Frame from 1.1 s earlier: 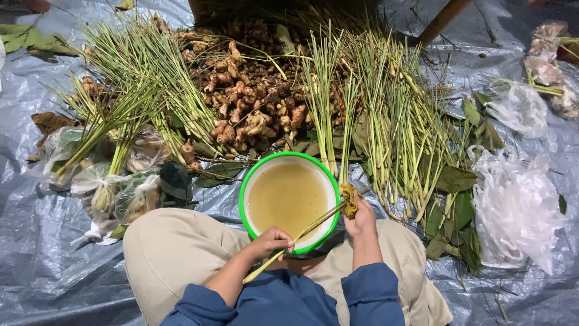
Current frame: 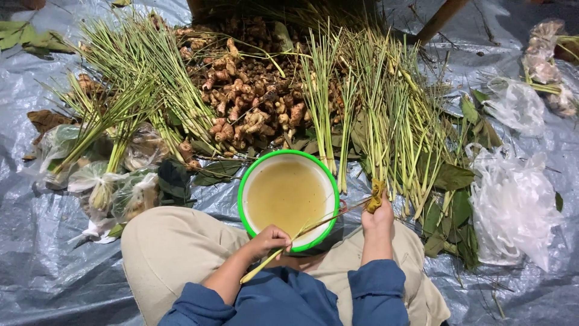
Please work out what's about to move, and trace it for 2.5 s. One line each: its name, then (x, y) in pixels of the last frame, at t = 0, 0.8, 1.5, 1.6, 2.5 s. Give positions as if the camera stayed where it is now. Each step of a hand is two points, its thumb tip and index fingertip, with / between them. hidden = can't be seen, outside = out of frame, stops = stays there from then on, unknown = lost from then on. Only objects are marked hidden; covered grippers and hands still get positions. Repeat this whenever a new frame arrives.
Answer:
lemongrass stalk: (295, 238) (300, 255) (257, 213) (252, 216) (269, 240)
crumpled yellow cloth: (375, 196) (380, 199) (351, 195) (345, 197) (300, 214)
left hand: (290, 243)/(290, 250) (291, 262)/(295, 269) (274, 215)/(277, 211) (275, 215)/(276, 212) (285, 224)/(281, 219)
right hand: (387, 190)/(381, 188) (392, 194)/(383, 193) (365, 189)/(356, 188) (358, 190)/(349, 188) (309, 201)/(297, 203)

